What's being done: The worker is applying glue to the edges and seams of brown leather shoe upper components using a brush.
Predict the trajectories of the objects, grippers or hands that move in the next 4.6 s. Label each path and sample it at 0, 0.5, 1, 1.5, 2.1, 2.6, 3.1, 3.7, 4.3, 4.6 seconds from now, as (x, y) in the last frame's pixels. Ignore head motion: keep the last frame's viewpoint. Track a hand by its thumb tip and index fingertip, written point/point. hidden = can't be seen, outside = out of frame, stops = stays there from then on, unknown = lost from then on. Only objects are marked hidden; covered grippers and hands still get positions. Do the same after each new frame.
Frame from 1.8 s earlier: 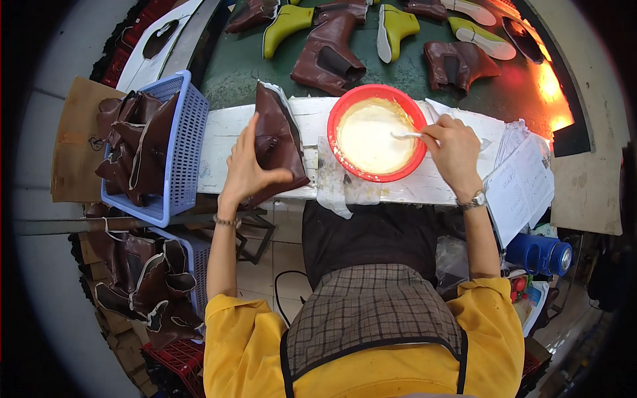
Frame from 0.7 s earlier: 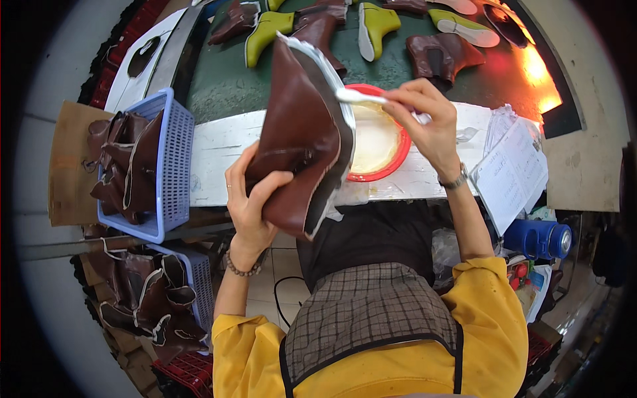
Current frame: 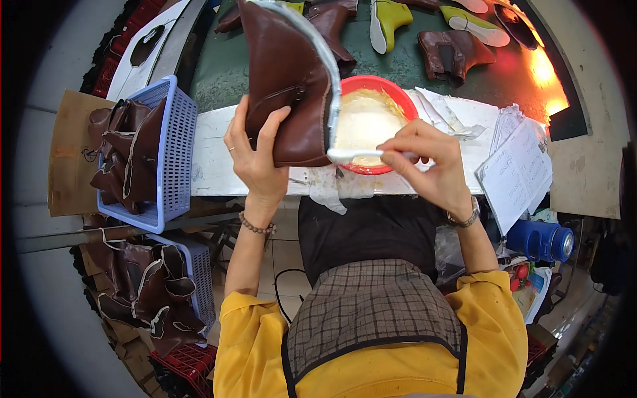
white glue brush: (370, 154) (405, 113) (397, 147) (374, 115) (347, 111) (405, 146) (300, 143) (440, 135) (392, 114) (388, 147)
brown leather boot upper: (289, 90) (273, 164) (274, 156) (328, 179) (338, 186) (294, 157) (251, 105) (244, 50) (229, 57) (229, 57)
brown leather boot upper: (145, 151) (145, 151) (145, 151) (145, 151) (145, 151) (145, 151) (145, 151) (145, 151) (125, 134) (272, 127)
left hand: (280, 135)/(285, 110) (234, 183)/(231, 151) (232, 176)/(228, 149) (274, 192)/(283, 153) (284, 195)/(299, 165) (252, 182)/(252, 152) (238, 149)/(225, 122) (244, 75)/(228, 72) (108, 171)/(97, 157) (249, 176)/(242, 154)
right hand: (391, 155)/(390, 146) (418, 119)/(418, 114) (412, 149)/(409, 134) (391, 117)/(386, 107) (368, 108)/(361, 96) (410, 145)/(407, 134) (338, 146)/(330, 131) (444, 130)/(435, 133) (406, 118)/(406, 112) (399, 146)/(399, 142)

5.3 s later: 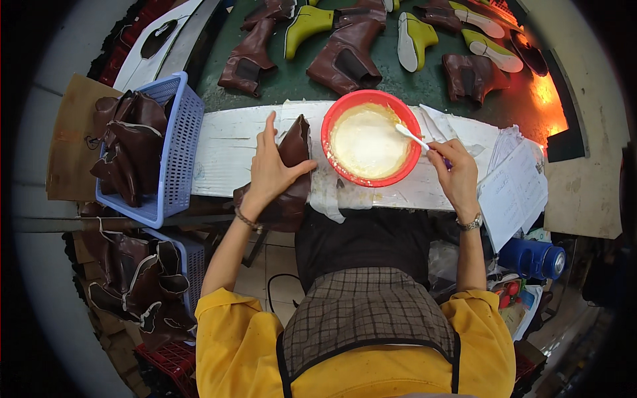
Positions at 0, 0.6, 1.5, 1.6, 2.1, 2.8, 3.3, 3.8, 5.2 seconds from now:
white glue brush: (418, 141) (368, 137) (418, 132) (417, 138) (366, 148) (375, 141) (347, 179) (400, 122) (325, 146)
brown leather boot upper: (287, 179) (297, 209) (273, 145) (272, 145) (300, 135) (302, 140) (280, 119) (285, 170) (368, 218)
left hand: (314, 164)/(272, 114) (313, 172)/(315, 160) (266, 203)/(254, 144) (258, 194)/(256, 145) (274, 186)/(267, 148) (276, 185)/(265, 140) (264, 160)/(241, 126) (242, 203)/(245, 186) (301, 228)/(326, 213)
right hand: (430, 154)/(431, 146) (386, 141)/(383, 128) (428, 141)/(429, 136) (430, 143)/(431, 138) (379, 155)/(379, 145) (388, 150)/(388, 136) (365, 185)/(364, 173) (414, 131)/(417, 127) (347, 142)/(338, 129)

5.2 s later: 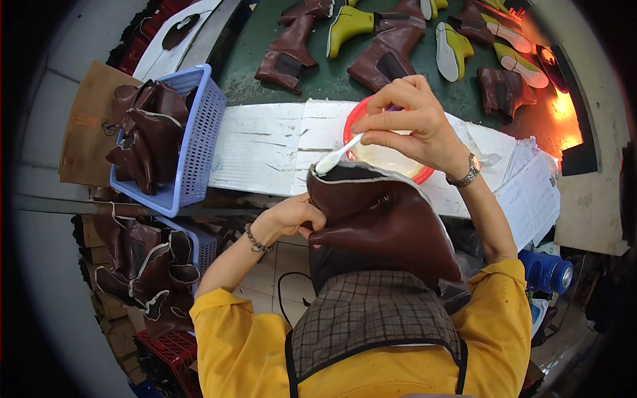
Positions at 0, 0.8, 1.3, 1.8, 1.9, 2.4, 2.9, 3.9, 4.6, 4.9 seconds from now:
white glue brush: (348, 146) (445, 159) (455, 168) (455, 154) (452, 152) (435, 129) (434, 129) (385, 145) (439, 140) (428, 137)
brown leather boot upper: (383, 221) (256, 34) (264, 14) (269, 22) stops
brown leather boot upper: hidden hidden hidden (157, 115) (158, 116) (149, 113) (168, 87) (298, 148) (286, 143) (286, 132)
left hand: (317, 227)/(342, 214) (246, 57)/(238, 41) (250, 31)/(238, 13) (170, 122)/(153, 122) (167, 120)/(132, 131) (123, 109)/(116, 107) (149, 85)/(132, 64) (288, 97)/(279, 85) (266, 194)/(268, 138) (265, 177)/(265, 134)
right hand: (370, 144)/(362, 130) (462, 152)/(453, 160) (464, 157)/(456, 166) (466, 149)/(455, 156) (461, 149)/(453, 149) (445, 139)/(446, 128) (445, 138)/(448, 133) (400, 154)/(399, 142) (448, 149)/(450, 140) (437, 147)/(439, 140)

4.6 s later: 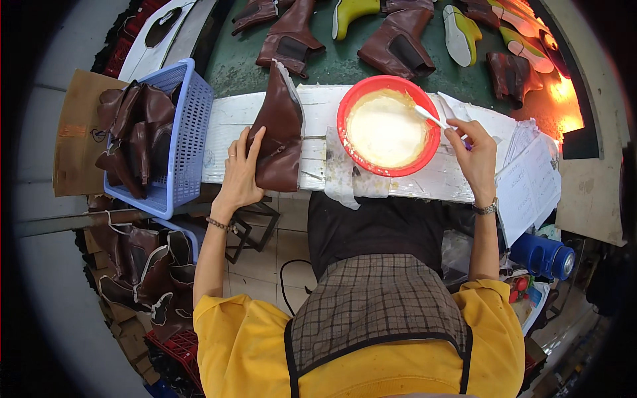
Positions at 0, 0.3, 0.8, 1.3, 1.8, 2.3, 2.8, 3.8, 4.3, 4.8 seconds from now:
white glue brush: (439, 122) (428, 121) (413, 111) (407, 134) (384, 158) (420, 99) (430, 107) (414, 89) (416, 133) (434, 147)
brown leather boot upper: (280, 131) (279, 121) (332, 134) (319, 103) (314, 91) (305, 129) (308, 157) (337, 173) (323, 168) (314, 154)
left hand: (263, 185)/(261, 127) (260, 168)/(257, 124) (307, 180)/(286, 145) (312, 149)/(273, 110) (307, 132)/(275, 98) (266, 179)/(266, 166) (254, 191)/(275, 173) (294, 210)/(305, 180) (262, 199)/(281, 180) (258, 192)/(274, 168)
right hand: (449, 132)/(451, 123) (438, 131)/(440, 124) (425, 119)/(424, 112) (412, 142)/(416, 127) (401, 164)/(401, 153) (428, 109)/(430, 102) (443, 114)/(443, 108) (402, 127)/(416, 95) (433, 134)/(433, 122) (443, 152)/(445, 142)

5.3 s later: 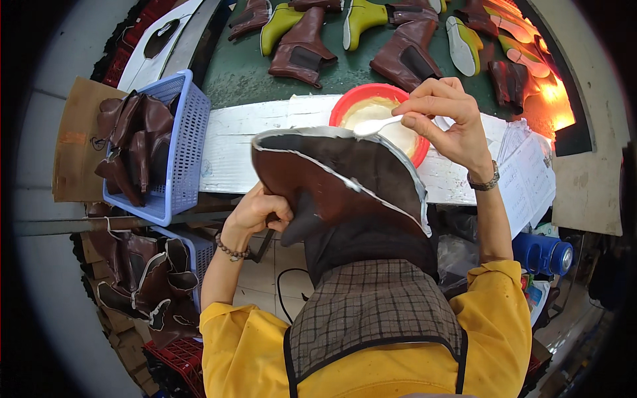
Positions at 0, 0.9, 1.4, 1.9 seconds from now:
white glue brush: (388, 121) (401, 140) (443, 119) (444, 127)
brown leather boot upper: (336, 184) (301, 172) (223, 115) (229, 32)
left hand: (285, 215)/(307, 189) (250, 214)/(258, 192) (234, 157)/(246, 134) (234, 56)/(237, 54)
right hand: (405, 122)/(400, 113) (411, 146)/(410, 133) (447, 131)/(445, 128) (442, 144)/(452, 132)

